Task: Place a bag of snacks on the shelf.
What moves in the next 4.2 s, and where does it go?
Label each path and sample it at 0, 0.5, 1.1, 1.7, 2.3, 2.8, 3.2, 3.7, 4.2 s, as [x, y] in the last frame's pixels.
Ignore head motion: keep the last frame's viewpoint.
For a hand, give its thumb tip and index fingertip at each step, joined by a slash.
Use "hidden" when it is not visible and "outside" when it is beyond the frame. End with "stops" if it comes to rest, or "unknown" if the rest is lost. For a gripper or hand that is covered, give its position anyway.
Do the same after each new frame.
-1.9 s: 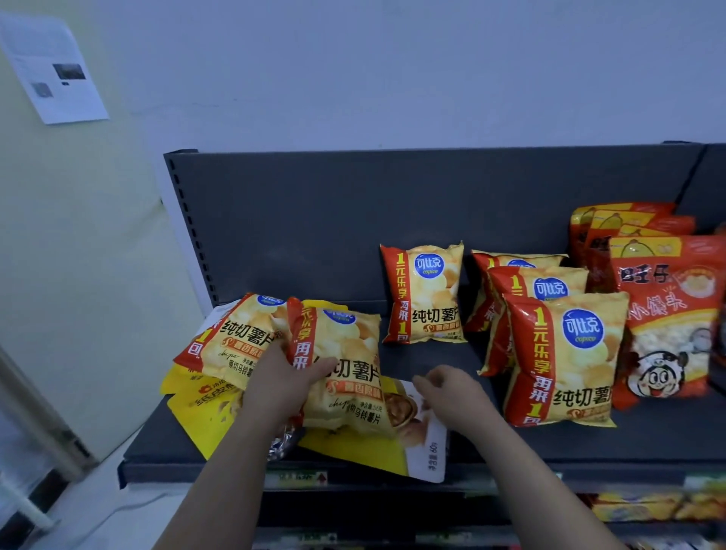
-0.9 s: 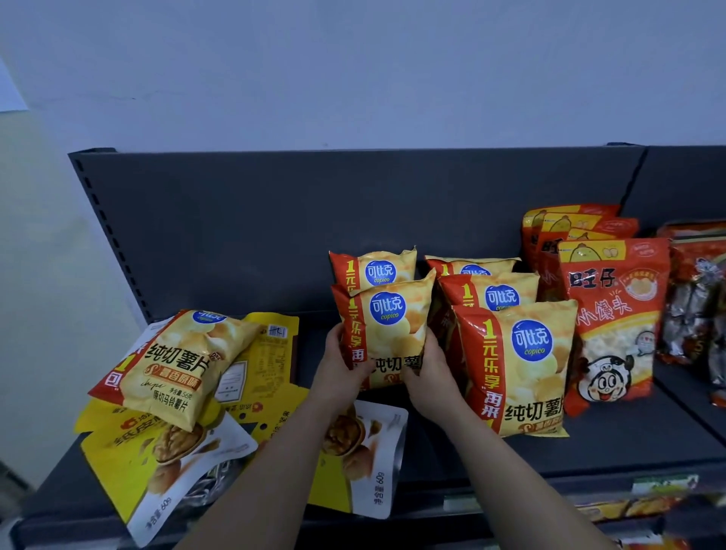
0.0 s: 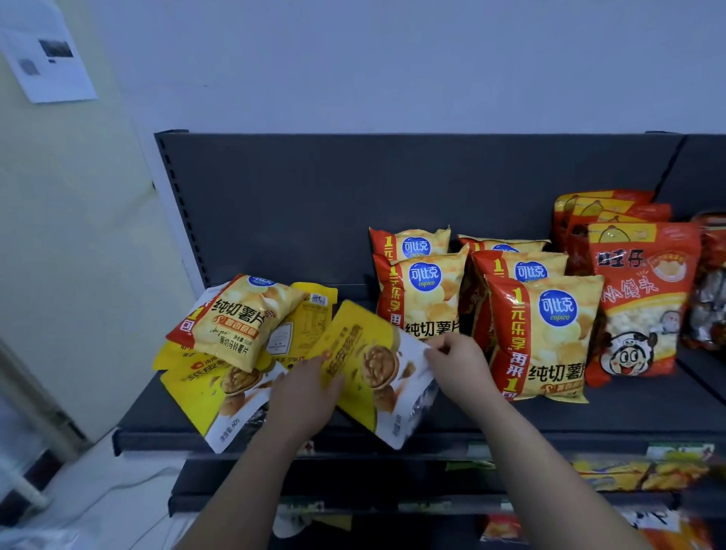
yellow and red Copico chip bag: [238, 319] [238, 319] [241, 321] [244, 303] [313, 267] [418, 328] [426, 332] [434, 336] [435, 336]
yellow walnut pouch: [372, 370] [334, 290] [316, 285] [320, 288] [315, 329] [315, 329] [315, 329] [315, 329] [306, 322]
left hand: [344, 370]/[322, 351] [324, 315]/[316, 307] [244, 310]/[210, 334] [224, 310]/[227, 323] [296, 295]/[292, 289] [413, 370]/[392, 333] [427, 368]/[395, 329] [378, 341]/[354, 320] [277, 320]/[265, 332]
right hand: [433, 353]/[425, 358] [388, 312]/[384, 303] [351, 312]/[346, 286] [350, 315]/[345, 297] [323, 285]/[339, 264] [436, 369]/[444, 332] [437, 364]/[453, 331] [435, 339]/[450, 296] [331, 326]/[334, 327]

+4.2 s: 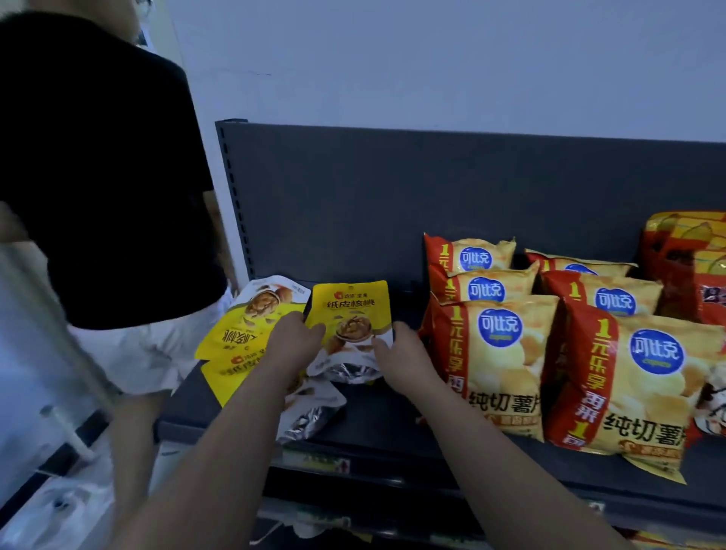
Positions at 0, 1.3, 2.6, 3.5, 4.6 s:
yellow walnut pouch: [349, 329] [281, 250] [212, 221] [340, 275] [350, 240]
yellow walnut pouch: hidden [335, 331] [350, 274] [348, 220] [348, 220]
left hand: [319, 323]/[306, 334] [262, 259]/[254, 250] [199, 238]/[188, 226] [327, 284]/[321, 266] [264, 345]/[230, 335]
right hand: [375, 336]/[378, 337] [365, 341]/[390, 326] [366, 287]/[379, 284] [353, 310]/[371, 281] [312, 346]/[340, 330]

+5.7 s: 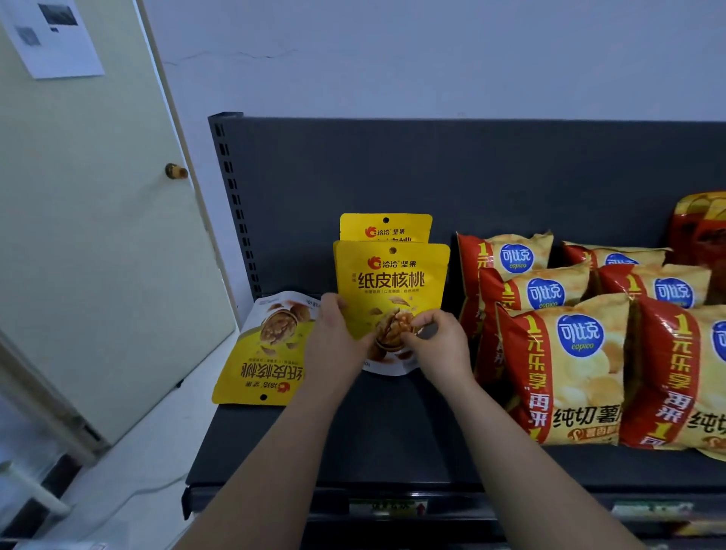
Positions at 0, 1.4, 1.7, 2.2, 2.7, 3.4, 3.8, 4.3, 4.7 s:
yellow walnut pouch: [391, 306] [398, 272] stops
yellow walnut pouch: [272, 347] [278, 347] [278, 350] [237, 341] [262, 355] [393, 349] [390, 346] [389, 344] [378, 343]
left hand: [379, 331]/[347, 305] [302, 367]/[265, 347] [266, 378]/[223, 379] [183, 317]/[174, 299] [227, 306]/[194, 267] [381, 408]/[345, 350] [388, 408]/[341, 342] [376, 400]/[309, 333] [400, 399]/[330, 346]
right hand: [403, 333]/[413, 328] [353, 385]/[368, 356] [318, 399]/[321, 371] [305, 361]/[313, 315] [299, 352]/[306, 371] [400, 405]/[419, 364] [398, 405]/[420, 365] [407, 400]/[438, 348] [456, 413]/[475, 349]

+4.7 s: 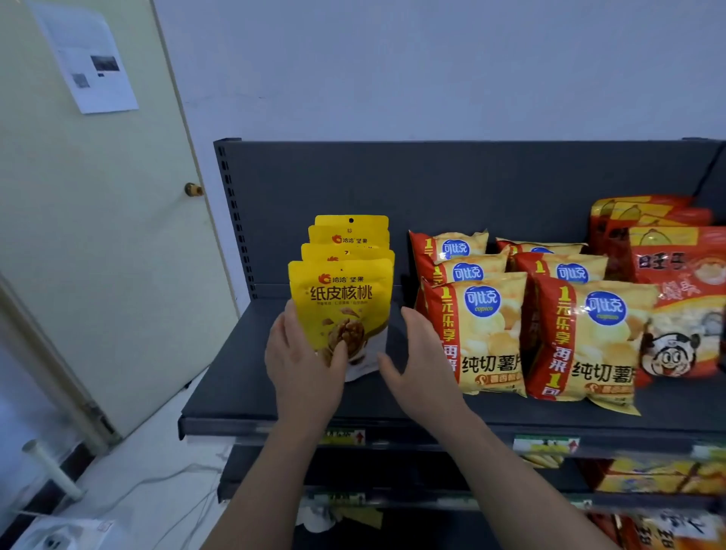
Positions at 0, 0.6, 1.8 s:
left hand: [340, 343]/[289, 301] [505, 376]/[449, 322] [700, 339]/[654, 304]
right hand: [379, 352]/[397, 307] [560, 383]/[573, 328] outside

